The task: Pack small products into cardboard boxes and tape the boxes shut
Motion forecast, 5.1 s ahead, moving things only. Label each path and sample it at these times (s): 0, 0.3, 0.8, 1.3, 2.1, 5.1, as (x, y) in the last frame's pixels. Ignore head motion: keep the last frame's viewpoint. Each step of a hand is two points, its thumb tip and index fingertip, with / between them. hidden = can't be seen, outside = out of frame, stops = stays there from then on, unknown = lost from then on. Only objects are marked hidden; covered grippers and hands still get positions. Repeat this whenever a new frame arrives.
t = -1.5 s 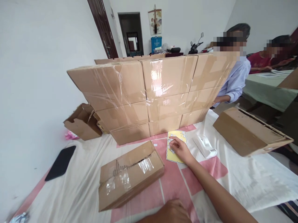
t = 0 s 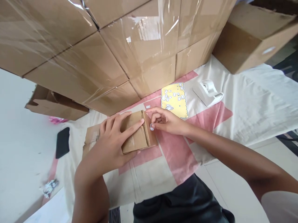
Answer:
taped cardboard box: (122, 136) (124, 136) (122, 135) (121, 136) (129, 134) hidden
pink wet wipes pack: (57, 120) (57, 120) (57, 120) (57, 120) (57, 120) (59, 111)
left hand: (139, 147)/(144, 122) (140, 147)/(146, 122) (141, 147)/(146, 121) (142, 147)/(146, 121) (144, 162)/(151, 132) (59, 115)/(63, 117)
right hand: (150, 127)/(145, 114) (152, 128)/(145, 114) (150, 128)/(148, 119) (151, 129)/(148, 122) (155, 163)/(151, 126) (75, 117)/(77, 107)

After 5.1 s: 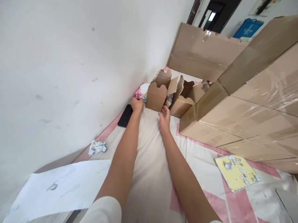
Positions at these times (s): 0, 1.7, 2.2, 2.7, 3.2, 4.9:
cardboard box with scalloped flaps: (157, 93) (154, 99) outside outside outside outside
pink wet wipes pack: (142, 92) hidden hidden (244, 200) (234, 184) outside
right hand: (159, 112)/(164, 106) (185, 126)/(165, 126) outside unknown

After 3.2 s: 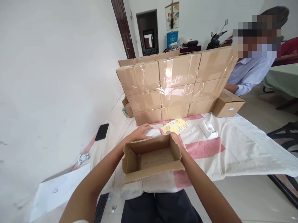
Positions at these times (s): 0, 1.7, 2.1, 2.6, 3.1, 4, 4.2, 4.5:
cardboard box with scalloped flaps: (152, 158) (148, 162) (146, 157) (146, 158) (147, 158) (147, 159) (148, 157) (151, 175)
pink wet wipes pack: (154, 132) (164, 155) (162, 155) (160, 155) (158, 156) (158, 155) (152, 154) (152, 154)
left hand: (153, 138)/(155, 131) (154, 160)/(159, 147) (153, 160)/(159, 148) (152, 159)/(154, 149) (147, 161)/(145, 161) (150, 161)/(149, 158) (148, 153)/(147, 153) (102, 185)/(130, 167)
right hand: (167, 133)/(169, 137) (164, 139)/(168, 142) (165, 139)/(167, 142) (166, 139)/(168, 141) (165, 139)/(167, 142) (164, 138)/(166, 141) (167, 135)/(168, 139) (181, 151)/(167, 139)

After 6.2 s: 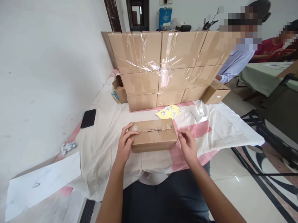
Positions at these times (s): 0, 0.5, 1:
left hand: (131, 137)/(138, 135) (131, 137)/(138, 130) (130, 137)/(137, 127)
right hand: (176, 136)/(173, 138) (149, 180)/(144, 176) (120, 165)/(115, 170)

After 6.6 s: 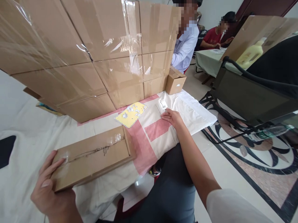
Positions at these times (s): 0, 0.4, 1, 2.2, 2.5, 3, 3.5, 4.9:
cardboard box with scalloped flaps: hidden hidden (92, 157) (98, 151) (98, 151) (108, 147) (110, 146) (110, 146)
piece of clear tape: hidden hidden (163, 112) (92, 179) (49, 207) (72, 151) (79, 148) (86, 147)
right hand: (166, 109)/(165, 111) (165, 110)/(166, 112) (165, 113)/(166, 113) (87, 196)/(111, 185) (101, 150)/(97, 145) (112, 139)/(108, 127) stops

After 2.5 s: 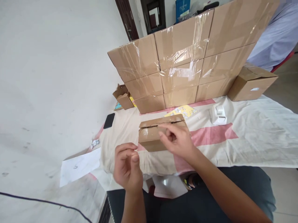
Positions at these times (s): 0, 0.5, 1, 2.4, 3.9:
piece of clear tape: (136, 151) (141, 129) (144, 129) stops
left hand: (137, 150)/(139, 153) (141, 130)/(142, 132) (144, 132)/(144, 130) (145, 131)/(144, 131) (143, 126)/(143, 122)
right hand: (159, 134)/(157, 130) (163, 130)/(162, 121) (163, 130)/(162, 122) stops

